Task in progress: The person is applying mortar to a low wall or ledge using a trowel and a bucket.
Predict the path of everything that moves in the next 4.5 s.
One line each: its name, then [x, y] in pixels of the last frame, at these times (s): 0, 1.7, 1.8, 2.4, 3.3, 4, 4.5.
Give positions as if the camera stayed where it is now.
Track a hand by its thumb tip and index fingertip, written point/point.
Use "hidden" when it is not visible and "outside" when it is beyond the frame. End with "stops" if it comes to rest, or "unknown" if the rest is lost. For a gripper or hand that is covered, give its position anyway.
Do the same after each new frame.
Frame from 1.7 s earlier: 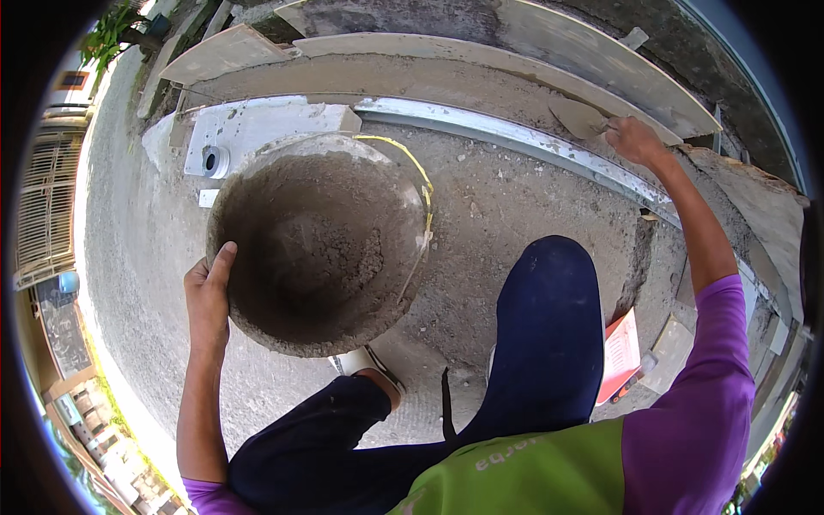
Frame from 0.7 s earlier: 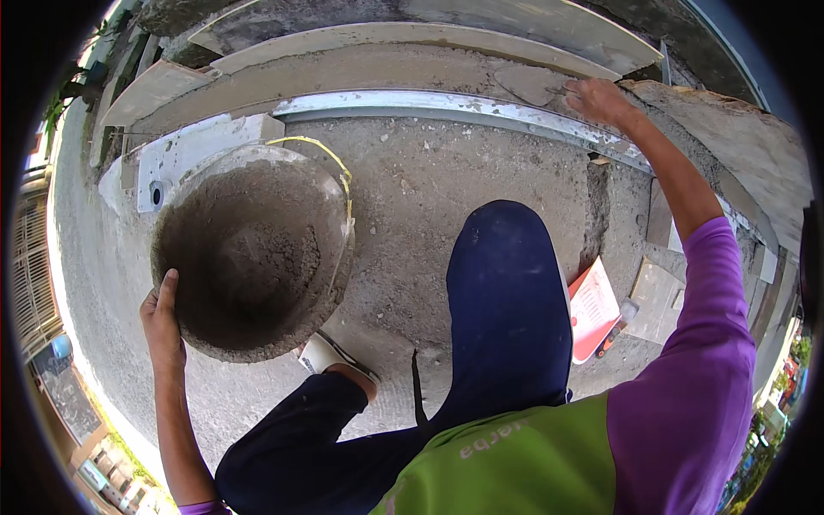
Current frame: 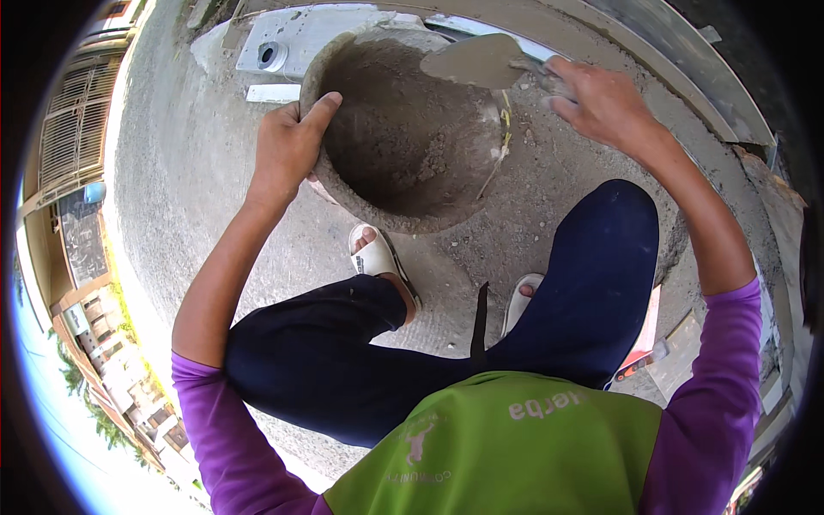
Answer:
mortar bucket with yellow handle: [404, 129] [380, 124] [384, 122] [389, 118] [381, 122] stops
steel trowel with wooden handle: [483, 62] [467, 41] [490, 30] [644, 54] [590, 45] [582, 44] [643, 90]
left hand: [337, 95]/[321, 138] [295, 104]/[300, 130] [292, 105]/[299, 129] [296, 102]/[299, 127] [289, 104]/[296, 120] stops
right hand: [558, 97]/[559, 74] [516, 85]/[517, 78] [540, 74]/[541, 65] [662, 86]/[668, 72] [617, 55]/[624, 59] [617, 60]/[633, 66] [664, 109]/[666, 97]

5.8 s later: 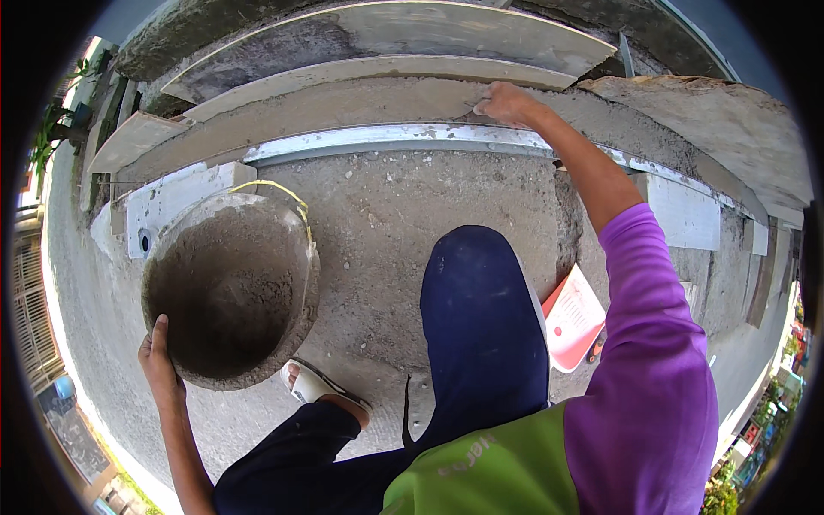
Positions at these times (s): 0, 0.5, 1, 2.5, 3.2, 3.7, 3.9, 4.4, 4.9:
mortar bucket with yellow handle: [230, 291] [230, 289] [233, 291] [223, 317] [245, 318] [248, 316] [246, 315] [244, 314] [240, 320]
steel trowel with wooden handle: [455, 100] [385, 95] [536, 108] [258, 305] [267, 288] [274, 293] [227, 251] [274, 300] [262, 313]
left hand: [161, 314]/[174, 323] [161, 314]/[175, 318] [163, 315]/[177, 322] [173, 317]/[184, 336] [194, 310]/[200, 314] [198, 303]/[199, 310] [193, 301]/[195, 308] [187, 308]/[192, 310] [180, 317]/[187, 319]
right hand: [477, 111]/[489, 107] [419, 102]/[436, 100] [556, 121]/[562, 110] [276, 300]/[278, 294] [298, 296]/[304, 292] [303, 305]/[308, 303] [278, 270]/[278, 262] [299, 292]/[300, 285] [284, 313]/[287, 312]

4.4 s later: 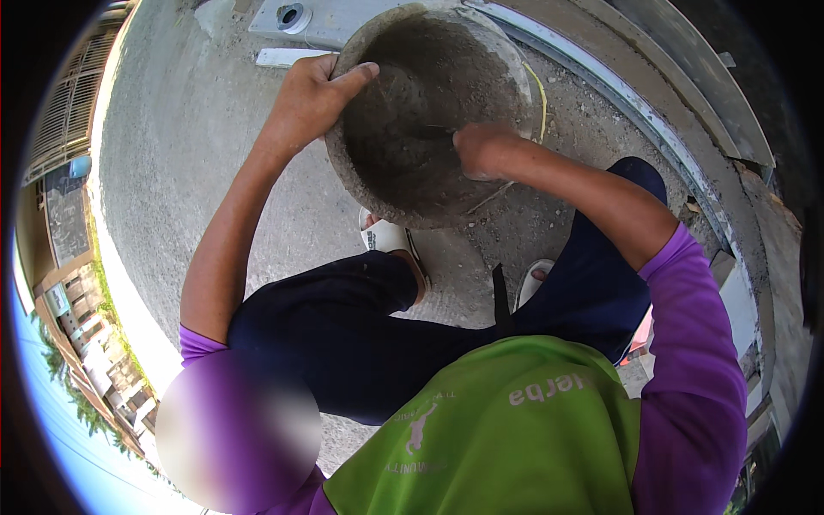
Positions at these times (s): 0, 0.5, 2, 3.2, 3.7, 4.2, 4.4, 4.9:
mortar bucket with yellow handle: [430, 116] [415, 119] [103, 163] [128, 43] [166, 28] [170, 28] [171, 27] [175, 23]
steel trowel with wooden handle: [438, 129] [410, 134] [252, 121] [159, 21] [201, 15] [205, 36] [192, 44] [177, 43]
left hand: [371, 68]/[357, 79] [349, 74]/[340, 86] [94, 193]/[102, 210] [114, 55]/[111, 65] [153, 34]/[151, 40] [162, 29]/[160, 35] stops
right hand: [475, 137]/[472, 132] [437, 147]/[436, 149] [254, 130]/[283, 139] [157, 23]/[164, 24] [200, 18]/[205, 17] [208, 38]/[211, 39] [195, 46]/[199, 46] [180, 45]/[188, 45]

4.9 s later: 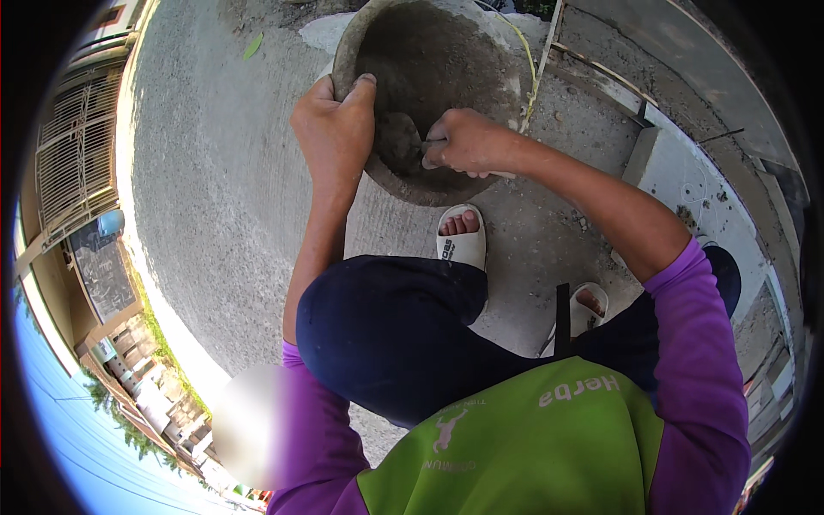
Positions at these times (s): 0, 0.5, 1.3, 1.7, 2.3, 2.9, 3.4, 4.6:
mortar bucket with yellow handle: [430, 97] [429, 89] [402, 84] [404, 83] [422, 93] [423, 86] [403, 78] [384, 78]
steel trowel with wooden handle: [406, 143] [420, 124] [658, 40] [441, 46] [422, 119] [401, 134] [583, 31] [622, 63]
left hand: [366, 76]/[355, 96] [351, 63]/[342, 82] [305, 64]/[306, 64] [333, 49]/[329, 59] [382, 65]/[364, 80] [348, 61]/[343, 78] [310, 63]/[310, 67] [299, 60]/[300, 61]
right hand: [433, 160]/[446, 161] [461, 145]/[468, 151] [681, 89]/[686, 82] [483, 76]/[485, 71] [445, 136]/[445, 130] [434, 149]/[444, 150] [629, 89]/[627, 87] [654, 83]/[662, 83]

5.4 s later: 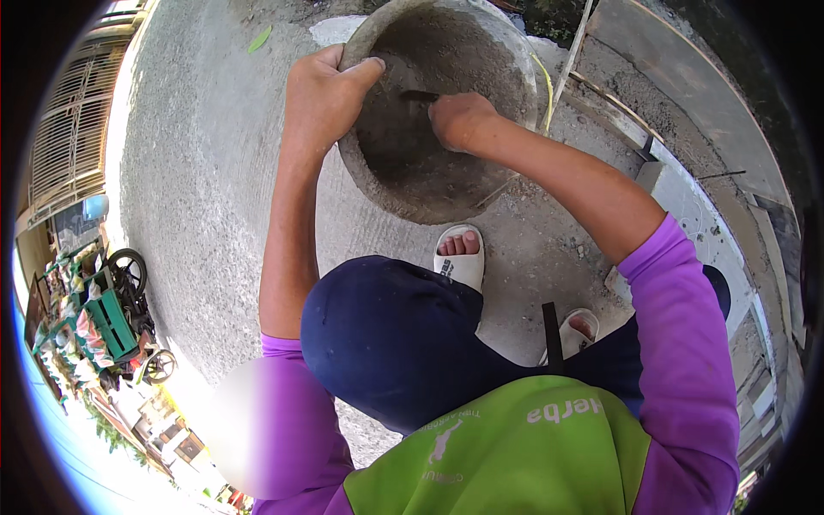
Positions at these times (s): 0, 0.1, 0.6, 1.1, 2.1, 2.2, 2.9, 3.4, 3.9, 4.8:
mortar bucket with yellow handle: [438, 109] [452, 104] [407, 108] [422, 103] [431, 106] [413, 115] [430, 106] [434, 99] [422, 108] [430, 102]
steel trowel with wooden handle: [420, 98] [442, 97] [417, 127] [416, 78] [433, 121] [454, 117] [435, 116] [427, 110] [417, 102] [421, 128]
left hand: [379, 63]/[367, 72] [387, 59]/[375, 68] [339, 57]/[337, 60] [354, 49]/[350, 50] [377, 46]/[374, 48] [360, 49]/[358, 52] [374, 45]/[372, 54] [363, 50]/[362, 50] [360, 53]/[358, 55] [367, 45]/[363, 47]
right hand: [447, 130]/[447, 127] [450, 135]/[450, 134] [447, 137]/[446, 138] [441, 120]/[440, 121] [473, 131]/[471, 129] [508, 156]/[504, 153] [456, 162]/[460, 158] [444, 137]/[440, 137] [442, 122]/[442, 118] [449, 139]/[451, 139]

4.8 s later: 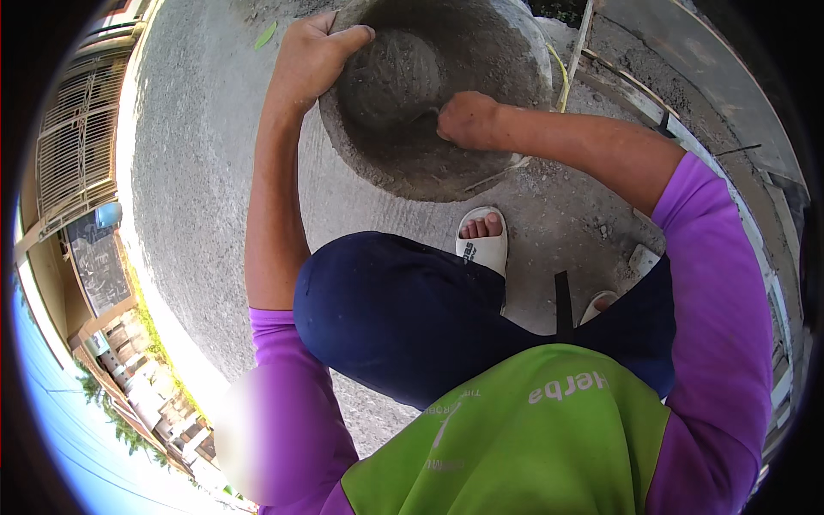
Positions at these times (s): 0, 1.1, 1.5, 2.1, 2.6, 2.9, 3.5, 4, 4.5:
mortar bucket with yellow handle: [435, 85] [461, 111] [424, 108] [417, 94] [408, 88] [424, 84] [461, 99] [456, 99] [451, 93]
steel trowel with wooden handle: [427, 115] [433, 131] [393, 147] [505, 117] hidden [761, 122] [452, 57] [415, 61] [443, 85]
left hand: [367, 33]/[363, 35] [416, 82]/[392, 99] [349, 101]/[346, 111] [320, 94]/[321, 92] [308, 84]/[310, 85] [320, 75]/[319, 76] [387, 61]/[372, 78] [387, 62]/[368, 81] [392, 45]/[381, 52]
right hand: [456, 124]/[458, 124] [460, 155]/[456, 145] [423, 160]/[436, 162] [560, 160]/[558, 165] unknown

